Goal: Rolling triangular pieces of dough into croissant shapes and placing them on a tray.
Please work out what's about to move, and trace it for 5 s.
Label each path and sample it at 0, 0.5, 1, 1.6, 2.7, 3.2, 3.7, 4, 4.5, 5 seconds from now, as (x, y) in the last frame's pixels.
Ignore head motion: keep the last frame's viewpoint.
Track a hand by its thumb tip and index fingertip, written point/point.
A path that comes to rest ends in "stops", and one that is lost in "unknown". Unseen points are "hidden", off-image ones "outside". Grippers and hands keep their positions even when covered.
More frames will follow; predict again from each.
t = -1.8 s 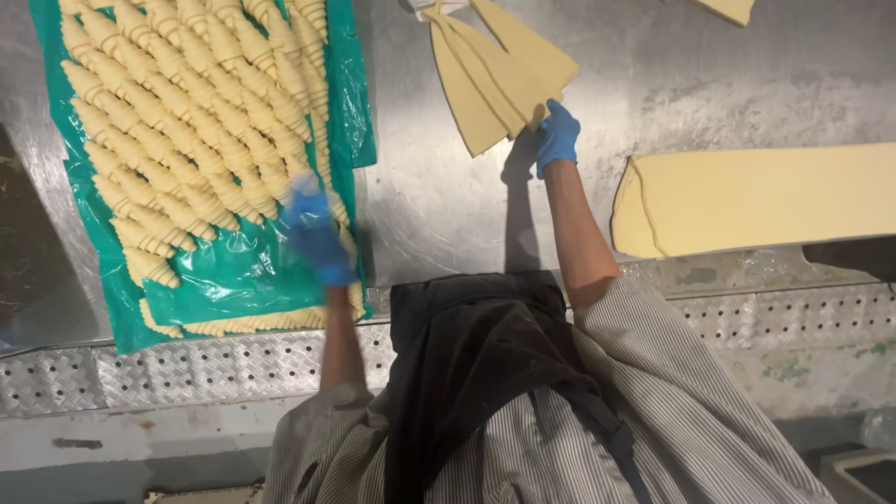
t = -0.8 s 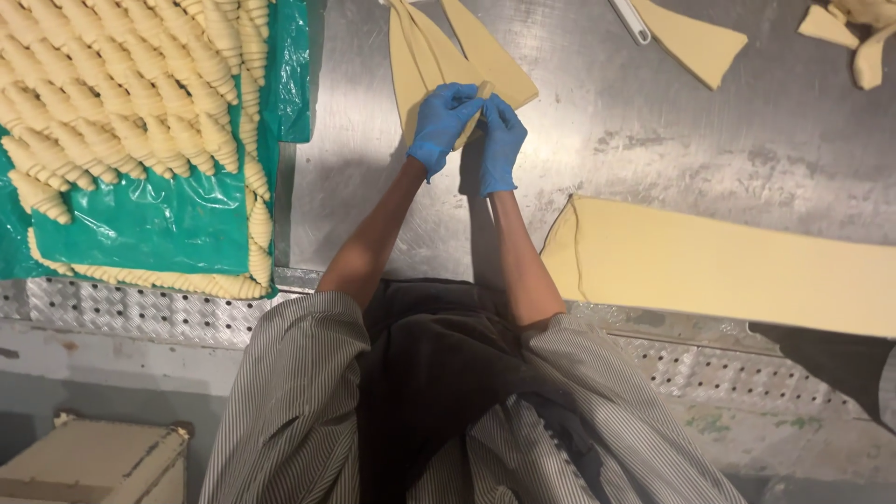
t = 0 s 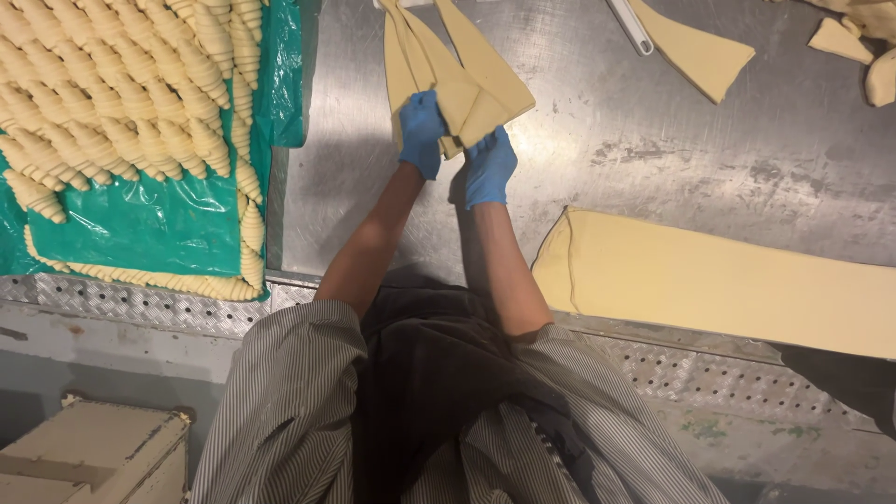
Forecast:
dough triangle for a croissant: (448, 84) (392, 27) (308, 180) (333, 218) (334, 160) (326, 147) (318, 163) (323, 169) stops
dough triangle for a croissant: (483, 112) (466, 89) (475, 81) stops
left hand: (433, 89)/(440, 95) (394, 26)/(386, 21) (278, 199)/(267, 175) (327, 267)/(310, 250) (379, 266)/(343, 216) (379, 261)/(346, 218) (369, 267)/(321, 208) (356, 275)/(307, 213) (365, 290)/(324, 228) (365, 287)/(337, 223)
right hand: (502, 124)/(490, 119) (506, 125)/(492, 115) (433, 173)/(399, 178) (319, 165)/(310, 170) (309, 55)/(303, 62) unknown

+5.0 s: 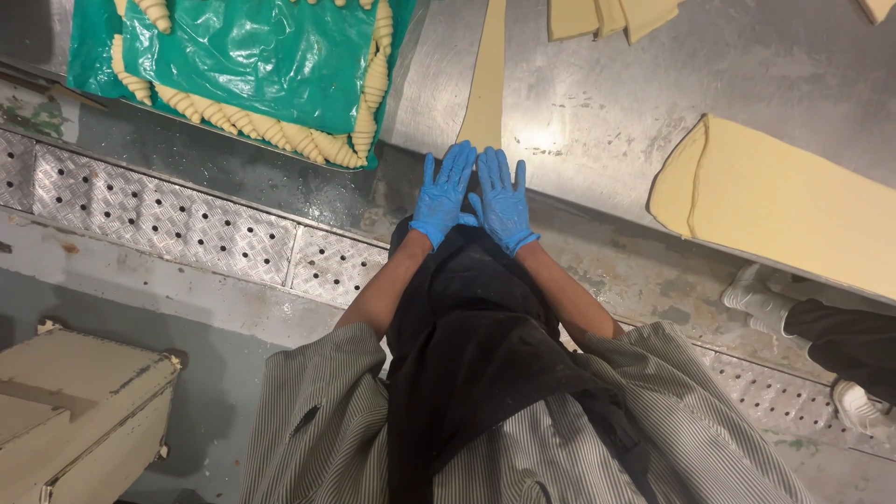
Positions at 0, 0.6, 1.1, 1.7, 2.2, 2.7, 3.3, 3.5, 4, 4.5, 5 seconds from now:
dough triangle for a croissant: (486, 95) (487, 104) (484, 105) (483, 108) (481, 110) (479, 108) (488, 122) (490, 130) (493, 129) (500, 133) (516, 129)
left hand: (476, 224)/(472, 151) (471, 199)/(476, 145) (471, 191)/(478, 144) (491, 218)/(479, 145) (494, 192)/(477, 137) (496, 196)/(477, 136) (490, 172)/(484, 127) (478, 159)/(485, 139) (487, 161)/(490, 138) (490, 162)/(496, 134) (509, 143)/(515, 114)
right hand: (471, 196)/(482, 154) (471, 188)/(485, 148) (473, 186)/(485, 148) (474, 179)/(484, 142) (472, 178)/(482, 141) (473, 177)/(483, 139) (489, 162)/(490, 138) (488, 165)/(490, 141) (493, 166)/(495, 142) (495, 166)/(498, 138) (511, 164)/(562, 93)

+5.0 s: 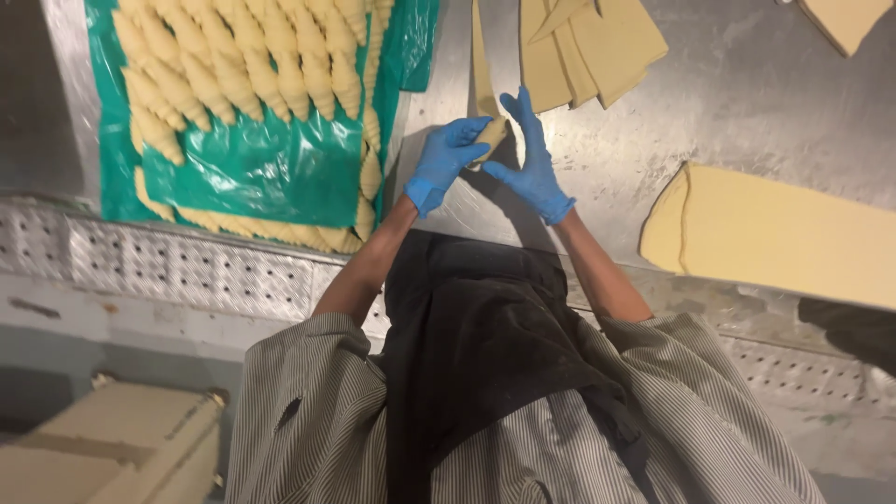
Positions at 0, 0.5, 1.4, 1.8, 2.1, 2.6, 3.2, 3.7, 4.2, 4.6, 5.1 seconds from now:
dough triangle for a croissant: (489, 134) (512, 160) (532, 191) (537, 190) (538, 190) (541, 196) (544, 203) (541, 202) (539, 206) stops
left hand: (484, 149)/(487, 122) (493, 155)/(513, 144) (518, 198)/(538, 165) (521, 199)/(545, 166) (525, 201)/(544, 167) (528, 207)/(553, 181) (529, 212)/(558, 182) (525, 209)/(549, 177) (527, 217)/(554, 187) (526, 214)/(552, 187) (530, 223)/(558, 186)
right hand: (481, 165)/(517, 92) (502, 172)/(514, 93) (535, 211)/(554, 127) (539, 213)/(561, 131) (539, 216)/(562, 131) (541, 218)/(564, 134) (547, 222)/(570, 141) (548, 224)/(571, 143) stops

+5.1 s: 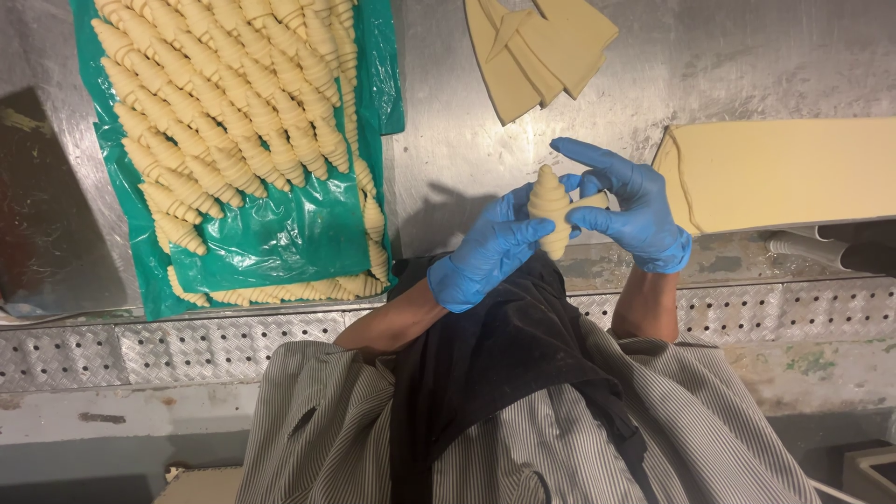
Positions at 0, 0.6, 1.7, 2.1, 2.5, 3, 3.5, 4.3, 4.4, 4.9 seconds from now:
dough triangle for a croissant: (550, 209) (549, 204) (549, 206) (545, 204) (543, 201) (548, 193) (548, 195) (279, 233) (252, 243) (215, 214)
left hand: (547, 224)/(565, 183) (543, 223)/(561, 182) (544, 222)/(559, 182) (542, 219)/(553, 176) (540, 216)/(547, 172) (536, 213)/(540, 168) (537, 215)/(543, 171) (301, 230)/(278, 224) (273, 238)/(248, 237) (251, 219)/(229, 234)
right hand: (567, 219)/(568, 144) (569, 219)/(569, 146) (568, 206)/(576, 137) (564, 206)/(573, 136) (564, 202)/(572, 136) (569, 188)/(577, 129) (566, 164)/(574, 119) (527, 131)/(518, 125) (527, 131)/(517, 134) (582, 129)/(583, 117)

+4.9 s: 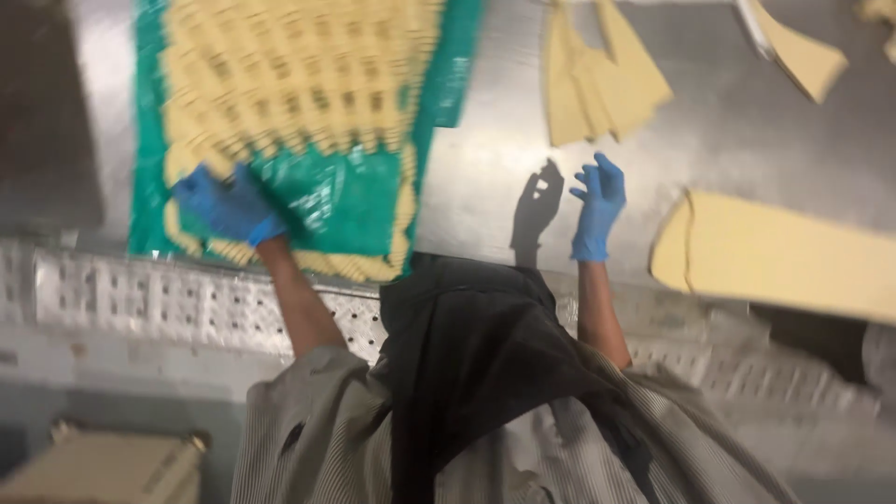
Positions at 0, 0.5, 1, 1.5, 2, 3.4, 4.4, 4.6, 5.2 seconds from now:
dough triangle for a croissant: (610, 95) (610, 95) (600, 90) (559, 66) (514, 124) (467, 147) (468, 113) (467, 119) (479, 133)
left hand: (239, 164)/(209, 172) (262, 124)/(247, 114) (454, 151)/(456, 148) (475, 99)/(504, 92) (474, 151)/(480, 140) (484, 248)/(475, 193) (479, 232)/(472, 183) (480, 235)/(470, 184) (460, 236)/(436, 167)
right hand: (593, 171)/(595, 160) (608, 130)/(610, 145) (605, 100)/(604, 102) (492, 86)/(486, 78) (515, 115)/(492, 128) (474, 103)/(461, 108) outside outside/(493, 3) (493, 183)/(516, 156)

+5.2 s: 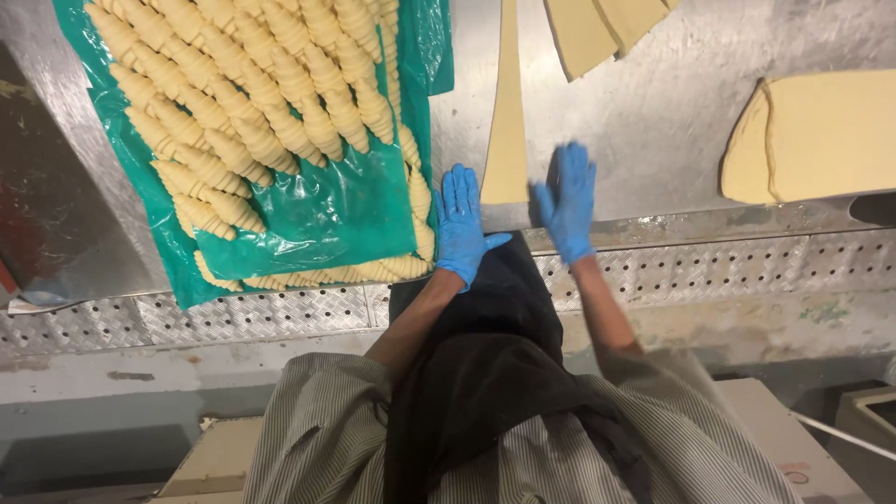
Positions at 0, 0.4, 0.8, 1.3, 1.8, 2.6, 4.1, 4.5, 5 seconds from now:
dough triangle for a croissant: (505, 129) (505, 129) (515, 117) (513, 107) (510, 102) (512, 103) (503, 97) (510, 131) (514, 138)
left hand: (512, 240)/(469, 174) (515, 249)/(474, 182) (525, 243)/(506, 174) (527, 223)/(505, 155) (531, 210)/(505, 141) (528, 205)/(504, 137) (532, 192)/(503, 123) (501, 168)/(504, 137) (507, 166)/(511, 151)
right hand: (536, 179)/(558, 142) (515, 223)/(537, 179) (507, 212)/(515, 171) (504, 192)/(513, 154) (508, 176)/(513, 137) (509, 173)/(513, 134) (507, 164)/(513, 125) (518, 167)/(515, 149) (519, 172)/(516, 150)

